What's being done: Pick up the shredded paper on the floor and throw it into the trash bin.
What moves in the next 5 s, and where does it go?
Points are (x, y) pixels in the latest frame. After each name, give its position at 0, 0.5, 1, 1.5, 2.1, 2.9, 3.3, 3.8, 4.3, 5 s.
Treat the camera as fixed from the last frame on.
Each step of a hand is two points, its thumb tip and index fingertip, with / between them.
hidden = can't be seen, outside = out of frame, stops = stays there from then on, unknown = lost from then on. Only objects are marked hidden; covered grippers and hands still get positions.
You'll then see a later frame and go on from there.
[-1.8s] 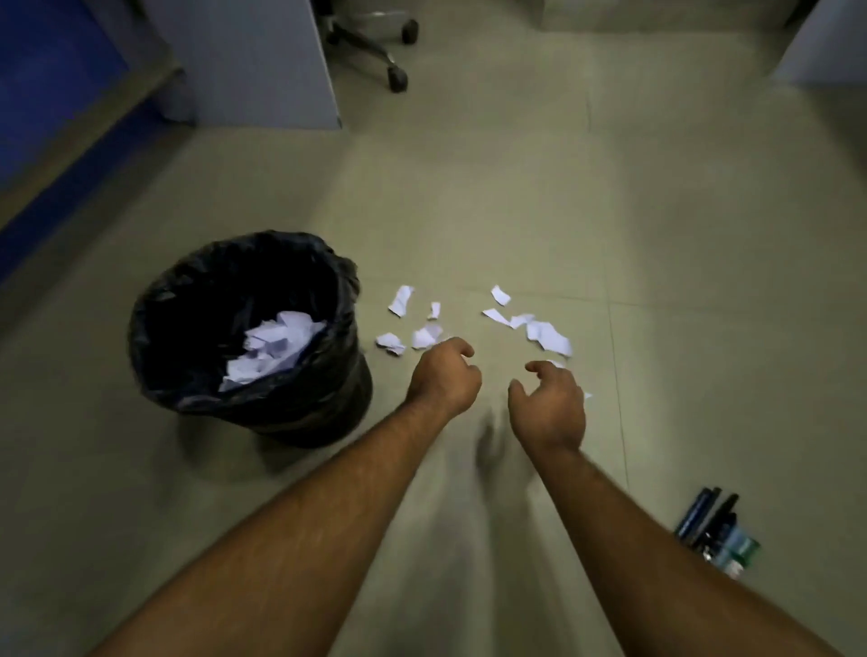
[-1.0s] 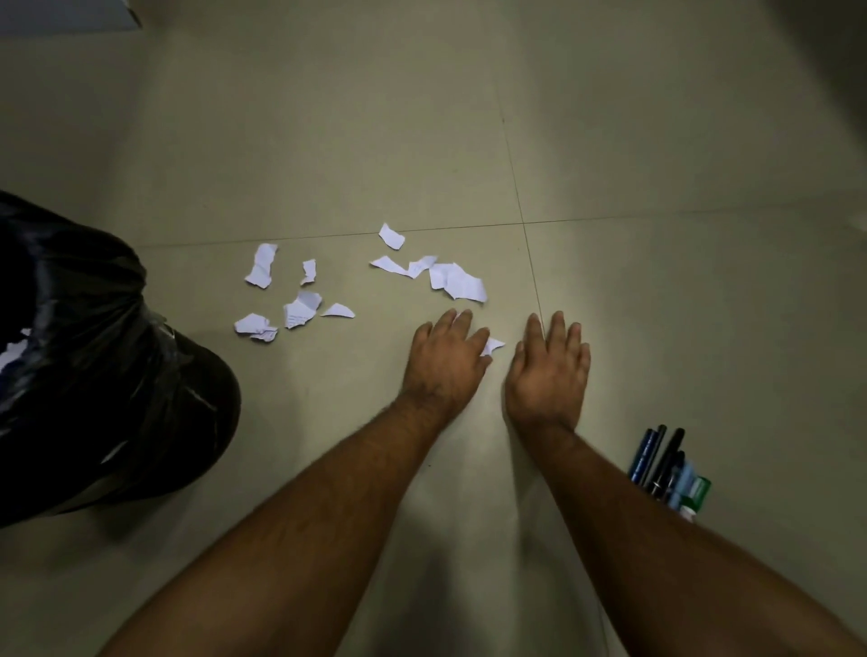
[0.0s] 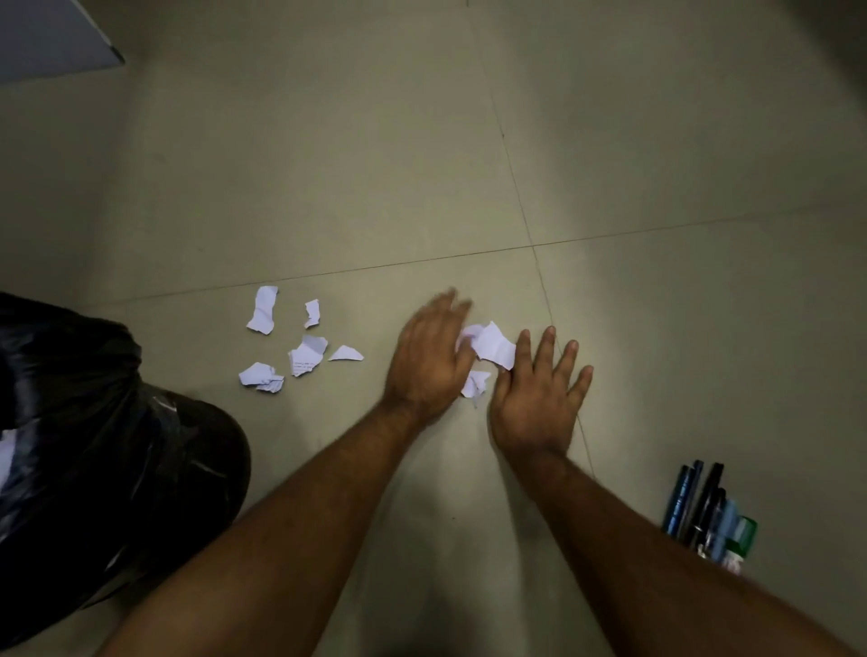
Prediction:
large bunch of white paper scraps: (477, 352) (427, 348) (417, 350) (468, 347) (470, 387) (433, 487) (404, 505) (411, 486) (406, 476) outside
left hand: (462, 338)/(462, 306) (401, 349)/(378, 319) (382, 350)/(363, 329) (469, 331)/(464, 300) (494, 360)/(494, 347) (431, 432)/(436, 403) (414, 526)/(372, 486) (389, 498)/(389, 492) (376, 492)/(388, 487) outside
right hand: (511, 371)/(534, 339) (510, 372)/(534, 339) (508, 370)/(534, 338) (509, 371)/(530, 340) (507, 376)/(519, 337) (463, 445)/(467, 376) (412, 524)/(436, 443) (438, 491)/(434, 478) (417, 478)/(413, 469) outside

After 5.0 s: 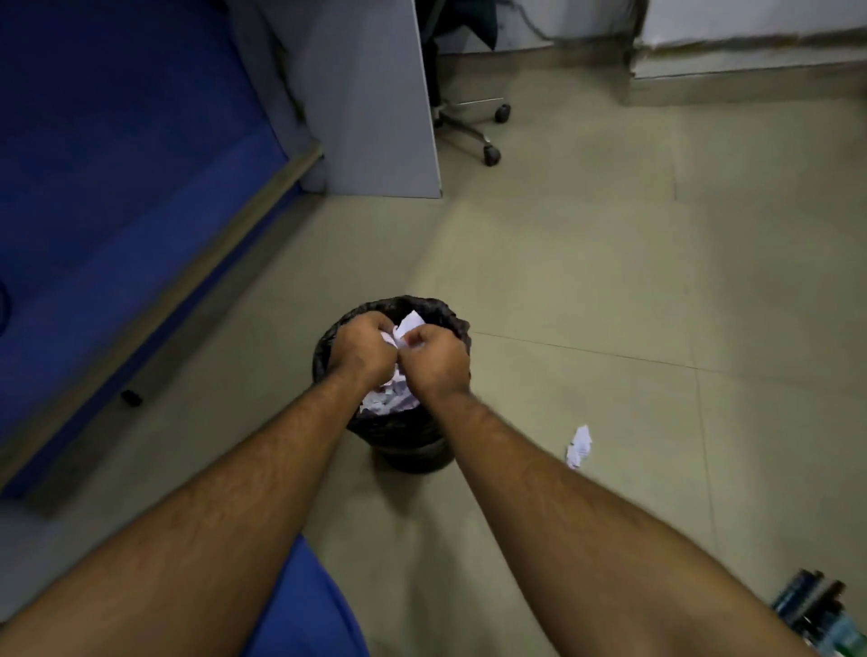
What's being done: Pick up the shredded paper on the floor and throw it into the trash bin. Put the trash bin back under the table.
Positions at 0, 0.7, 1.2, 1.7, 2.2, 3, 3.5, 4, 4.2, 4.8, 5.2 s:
large bunch of white paper scraps: (402, 335) (398, 383) stops
small bunch of white paper scraps: (580, 446) (580, 446) (580, 446) (595, 471) (619, 501) (620, 505) (636, 506) (625, 500) (584, 445) (395, 382) hidden
left hand: (386, 345)/(395, 334) (509, 369)/(525, 362) (565, 494)/(570, 479) (578, 463)/(575, 458) (592, 515)/(579, 484) (584, 505)/(578, 499) (598, 504)/(594, 506) (601, 499)/(598, 508) (568, 439)/(566, 445) (378, 353)/(384, 348) (329, 385)/(309, 369)
right hand: (398, 340)/(403, 342) (543, 356)/(537, 354) (612, 519)/(612, 501) (575, 455)/(578, 431) (590, 505)/(602, 505) (625, 500)/(617, 506) (632, 490)/(632, 521) (626, 491)/(619, 506) (588, 441)/(583, 448) (415, 354)/(418, 337) (440, 370)/(463, 347)

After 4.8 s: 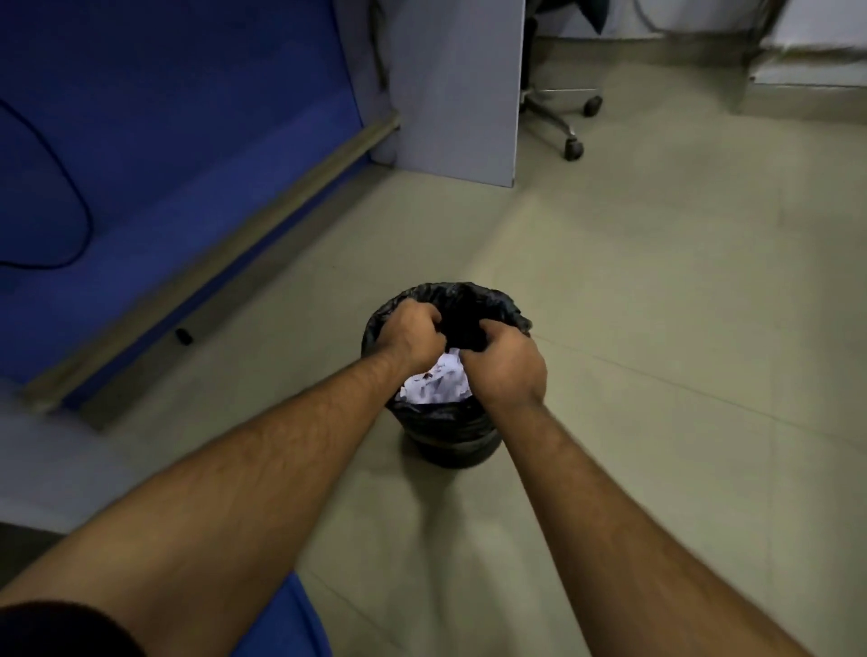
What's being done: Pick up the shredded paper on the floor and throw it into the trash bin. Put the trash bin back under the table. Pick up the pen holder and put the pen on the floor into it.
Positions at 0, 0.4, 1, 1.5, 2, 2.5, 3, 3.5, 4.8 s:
trash bin with black liner: (447, 375) (445, 372) (349, 318) (333, 302) (319, 278) (319, 278) (319, 278) (319, 278) hidden
left hand: (432, 338)/(438, 334) (378, 362)/(360, 341) (322, 325)/(309, 317) (340, 302)/(343, 309) outside outside outside outside outside
right hand: (472, 346)/(477, 329) (496, 368)/(524, 348) (362, 350)/(364, 311) (362, 272)/(363, 296) outside outside outside outside outside

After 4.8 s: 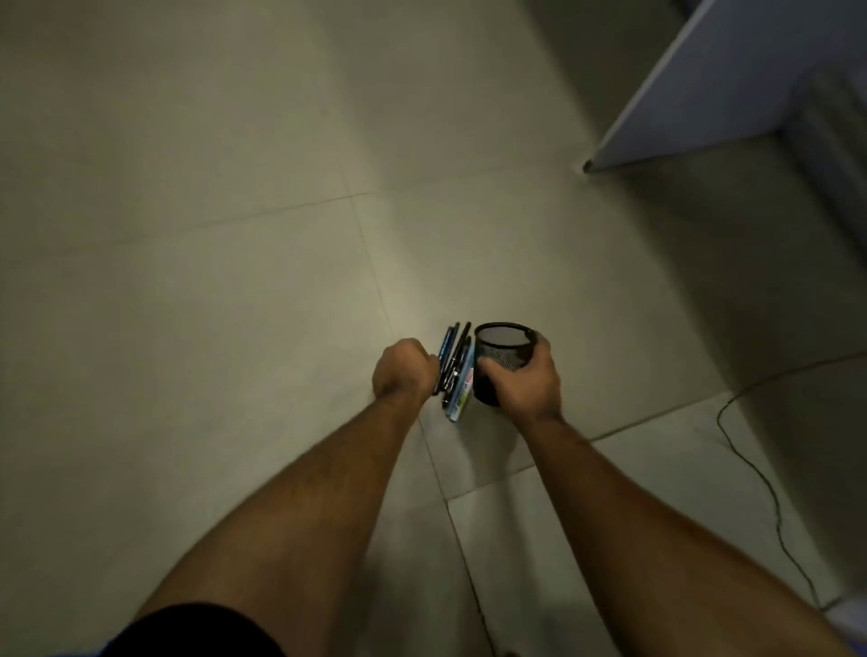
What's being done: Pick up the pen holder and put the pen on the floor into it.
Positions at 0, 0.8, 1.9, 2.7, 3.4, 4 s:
black mesh pen holder: (503, 360) (490, 340) (550, 365) (547, 361) (539, 355) (524, 347)
dark blue pen with teal end: (444, 344) (464, 322) (533, 347) (565, 340) (556, 333) (539, 322)
white marker with green cap: (462, 394) (462, 394) (483, 368) (556, 336) (546, 330) (530, 318)
light blue pen: (459, 381) (459, 381) hidden (472, 358) (489, 309) (513, 327)
left hand: (431, 360)/(429, 367) (453, 329)/(453, 326) (493, 356)/(483, 353) (472, 372)/(467, 367) (495, 315)/(496, 315) (458, 384)/(450, 376)
right hand: (479, 359)/(520, 334) (476, 363)/(507, 322) (527, 373)/(574, 351) (526, 368)/(575, 344) (519, 363)/(565, 339) (503, 358)/(548, 330)

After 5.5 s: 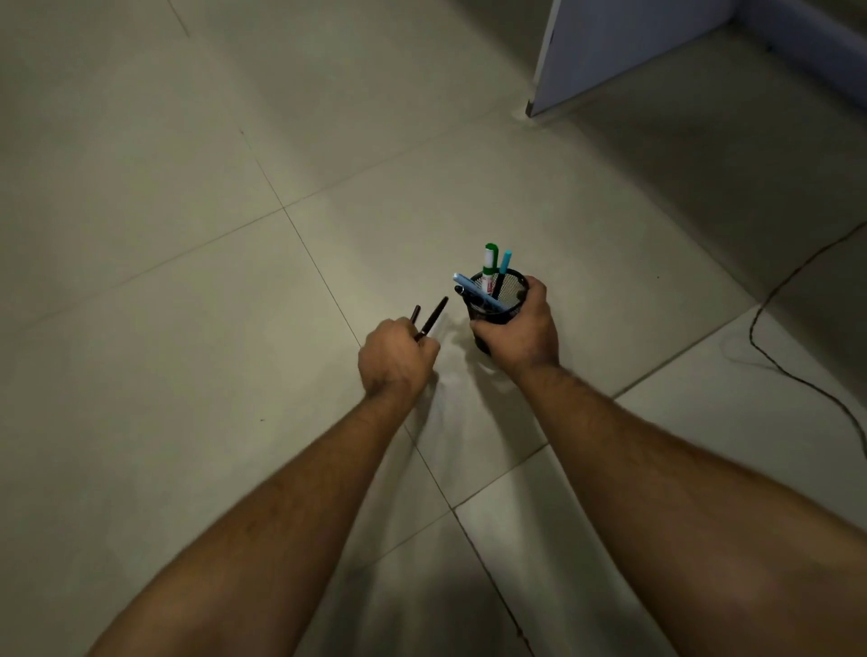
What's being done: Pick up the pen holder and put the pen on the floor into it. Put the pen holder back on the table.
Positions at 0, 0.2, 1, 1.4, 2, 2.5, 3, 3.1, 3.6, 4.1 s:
black mesh pen holder: (496, 306) (501, 301) (465, 306) (479, 288) (424, 292) outside hidden hidden hidden hidden
dark blue pen with teal end: (501, 274) (508, 266) (462, 270) (470, 262) (342, 156) outside hidden hidden hidden hidden
white marker with green cap: (489, 270) (497, 262) (453, 269) (460, 259) (403, 257) outside hidden hidden hidden hidden
light blue pen: (477, 291) (484, 283) (451, 289) (468, 280) (406, 282) outside hidden hidden hidden hidden
black pen with silver trim: (474, 302) (483, 293) (450, 303) (462, 291) (314, 204) outside hidden hidden hidden hidden
glossy black pen: (431, 320) (437, 282) (449, 307) (462, 295) (330, 220) outside hidden hidden hidden hidden
slim black pen: (415, 316) (412, 321) (405, 337) (407, 285) (390, 294) outside hidden hidden hidden hidden
left hand: (424, 338)/(414, 340) (422, 298)/(416, 293) (399, 367)/(384, 362) (380, 306)/(375, 307) (380, 290)/(385, 273) outside unknown
right hand: (471, 318)/(514, 280) (478, 310)/(523, 274) (444, 320)/(491, 281) (458, 305)/(502, 267) (400, 316)/(442, 266) outside unknown

